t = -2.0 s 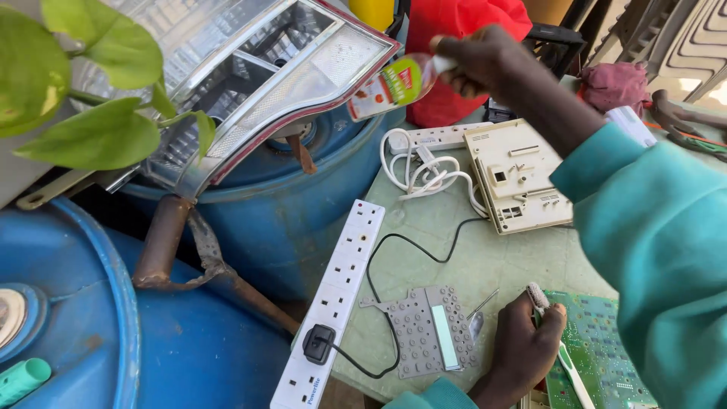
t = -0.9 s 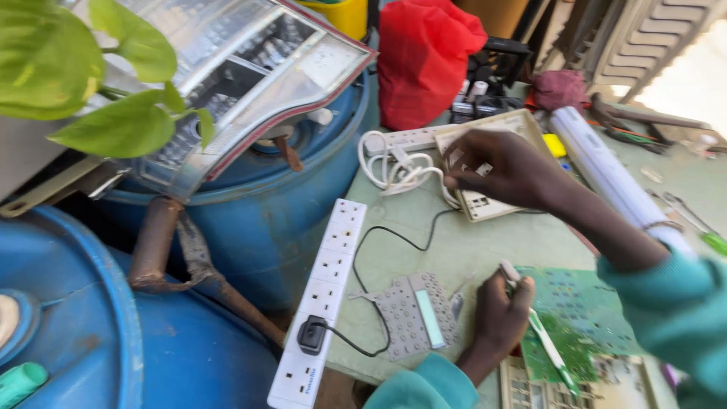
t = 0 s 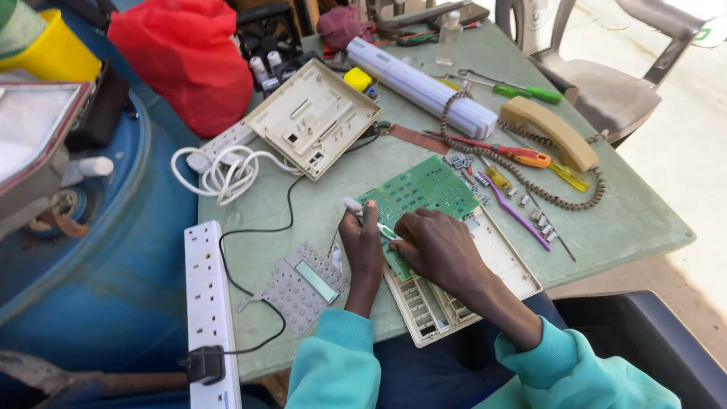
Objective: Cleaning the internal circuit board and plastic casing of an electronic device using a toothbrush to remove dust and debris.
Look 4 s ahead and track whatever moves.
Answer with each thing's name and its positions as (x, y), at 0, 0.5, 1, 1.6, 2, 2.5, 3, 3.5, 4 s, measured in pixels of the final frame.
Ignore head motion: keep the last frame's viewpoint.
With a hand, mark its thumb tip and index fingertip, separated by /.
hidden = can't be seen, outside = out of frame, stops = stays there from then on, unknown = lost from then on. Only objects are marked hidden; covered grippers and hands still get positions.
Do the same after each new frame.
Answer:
white and green toothbrush: (384, 229) (416, 212) (483, 200) (488, 217) (474, 257) (500, 203) (436, 212) (420, 202) (395, 218)
left hand: (371, 209)/(377, 207) (363, 201)/(380, 207) (356, 207)/(369, 201) (352, 212)/(366, 207) (359, 205)/(369, 227) (356, 212)/(373, 210) (356, 210)/(376, 213) (349, 209)/(372, 226) (346, 210)/(372, 228)
right hand: (397, 244)/(400, 236) (426, 221)/(432, 220) (502, 204)/(491, 193) (492, 222)/(482, 216) (489, 251)/(482, 250) (505, 214)/(496, 206) (452, 211)/(440, 204) (426, 210)/(417, 205) (403, 218)/(393, 214)

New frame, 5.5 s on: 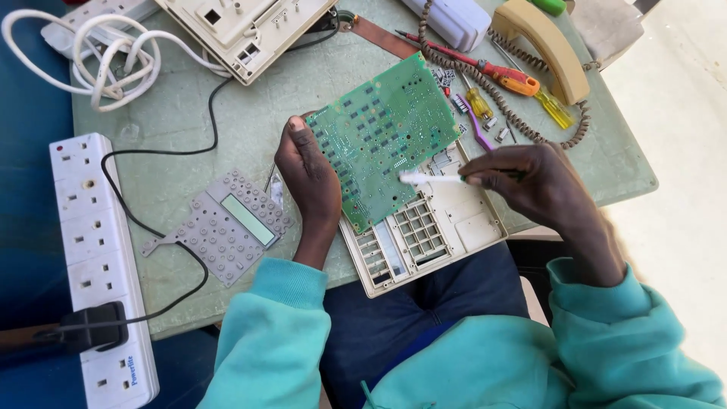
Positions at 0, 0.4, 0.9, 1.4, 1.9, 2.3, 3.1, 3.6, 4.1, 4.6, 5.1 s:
white and green toothbrush: (459, 178) (454, 153) (475, 182) (455, 175) (416, 146) (450, 79) (413, 113) (373, 126) (362, 145) (383, 167) (462, 154)
left hand: (291, 126)/(313, 144) (295, 128)/(312, 157) (293, 128)/(312, 155) (294, 134)/(327, 132) (292, 134)/(329, 133) (292, 133)/(328, 141) (291, 137)/(331, 143) (287, 140)/(328, 134) (280, 134)/(315, 156) (279, 133)/(304, 161) (293, 129)/(309, 159)
right hand: (474, 178)/(465, 176) (467, 157)/(457, 154) (485, 190)/(475, 178) (453, 177)/(447, 169) (435, 134)/(420, 126) (461, 98)/(445, 89) (420, 124)/(413, 115) (383, 138)/(372, 128) (372, 154)/(365, 146) (394, 170)/(389, 162) (477, 161)/(474, 151)

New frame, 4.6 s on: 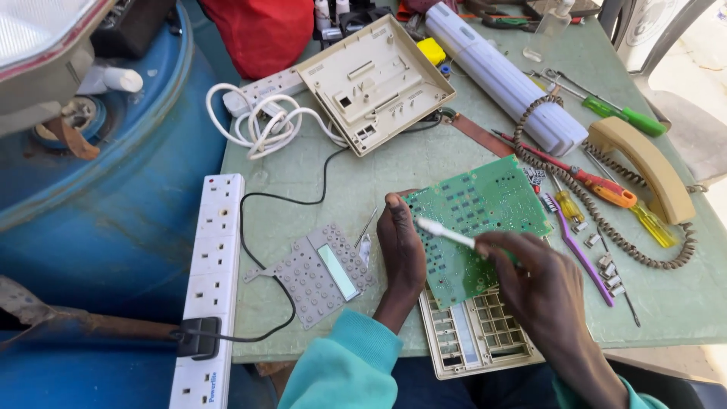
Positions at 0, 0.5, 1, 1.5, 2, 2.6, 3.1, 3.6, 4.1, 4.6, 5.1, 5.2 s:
white and green toothbrush: (471, 243) (548, 245) (517, 233) (470, 235) (441, 235) (448, 269) (461, 286) (446, 255) (439, 233) (556, 246) (568, 249) (512, 282)
left hand: (389, 197)/(399, 223) (397, 195)/(404, 222) (396, 196)/(404, 223) (385, 199)/(413, 202) (385, 201)/(409, 191) (386, 199)/(400, 221) (386, 201)/(398, 224) (381, 203)/(400, 216) (388, 198)/(400, 223) (394, 196)/(412, 212) (390, 196)/(415, 204) (388, 196)/(413, 204)
right hand: (483, 248)/(477, 240) (563, 256)/(561, 245) (523, 250)/(520, 243) (485, 240)/(479, 231) (448, 234)/(440, 222) (457, 276)/(448, 267) (471, 297)/(462, 287) (457, 267)/(445, 259) (449, 247)/(441, 240) (564, 260)/(556, 247) (573, 270)/(563, 251) (527, 302)/(513, 285)

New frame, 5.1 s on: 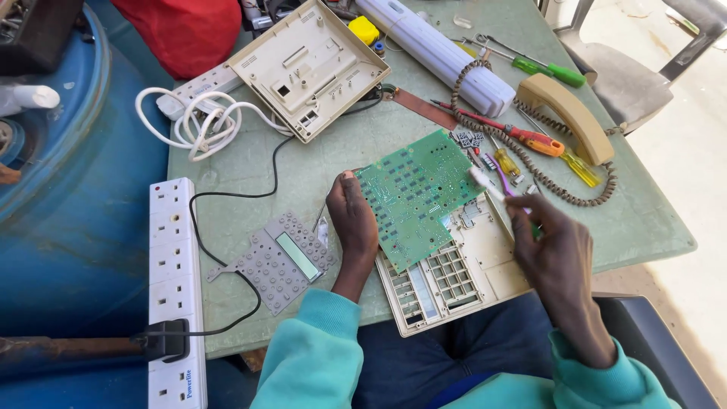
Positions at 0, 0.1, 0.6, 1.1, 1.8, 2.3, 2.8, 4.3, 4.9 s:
white and green toothbrush: (507, 202) (460, 241) (509, 207) (542, 188) (508, 203) (469, 209) (456, 180) (453, 163) (505, 193)
right hand: (512, 220)/(503, 205) (475, 257)/(461, 244) (520, 212)/(512, 198) (549, 196)/(541, 182) (509, 218)/(501, 204) (485, 209)/(479, 199) (462, 190)/(450, 178) (461, 168)/(450, 161) (517, 206)/(514, 192)

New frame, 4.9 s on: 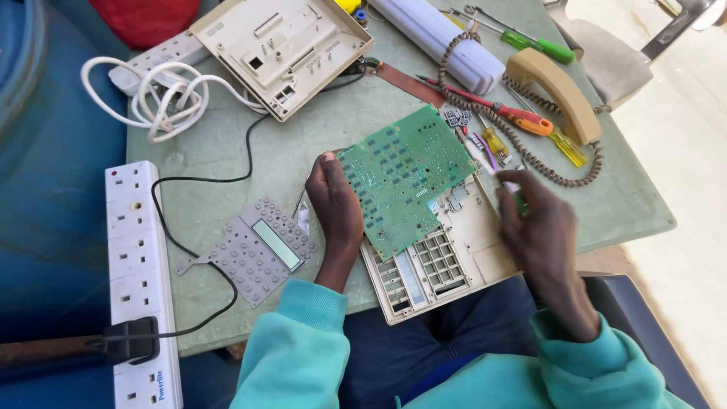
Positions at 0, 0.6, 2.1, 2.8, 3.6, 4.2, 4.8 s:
white and green toothbrush: (498, 176) (483, 207) (421, 224) (445, 259) (442, 256) (425, 250) (421, 260)
left hand: (325, 160)/(347, 177) (330, 156)/(336, 182) (331, 155)/(340, 178) (331, 156)/(338, 179) (331, 154)/(339, 177) (331, 154)/(345, 155) (336, 156)/(339, 180)
right hand: (510, 190)/(506, 175) (483, 227)/(480, 218) (433, 236)/(424, 224) (455, 269)/(444, 257) (455, 266)/(448, 254) (442, 274)/(430, 257) (435, 275)/(423, 262)

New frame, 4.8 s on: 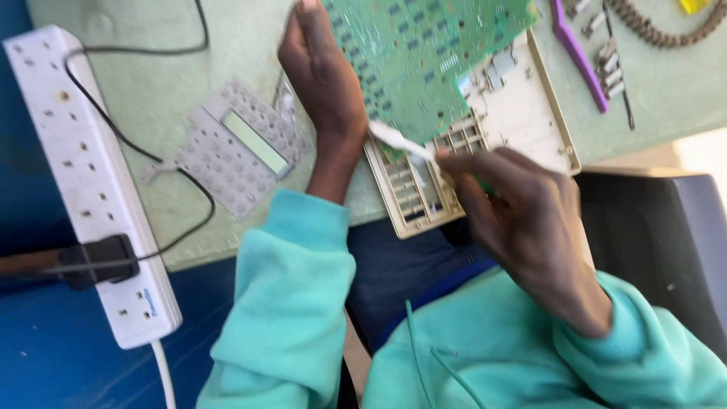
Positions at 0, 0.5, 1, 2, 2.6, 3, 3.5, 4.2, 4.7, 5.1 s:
white and green toothbrush: (435, 158) (512, 159) (493, 153) (469, 145) (482, 86) (430, 76) (461, 2) (381, 43) (401, 114) (359, 33)
green circuit board: (417, 53) (414, 57) (413, 52) (409, 47) (415, 32) (405, 37) (401, 36) (400, 35) (401, 33) (397, 23)
left hand: (303, 1)/(315, 45) (299, 5)/(318, 25) (302, 7)/outside (298, 6)/(313, 46) (298, 2)/(316, 44) (291, 7)/(312, 51) (261, 15)/(289, 6) (262, 28)/(269, 9) (256, 29)/(260, 6) (255, 20)/outside
right hand: (454, 178)/(437, 161) (523, 182)/(515, 165) (497, 167)/(493, 157) (484, 152)/(479, 141) (498, 91)/(486, 84) (455, 76)/(447, 67) (458, 34)/(452, 30) (387, 51)/(380, 44) (410, 126)/(403, 111) (369, 50)/(364, 40)

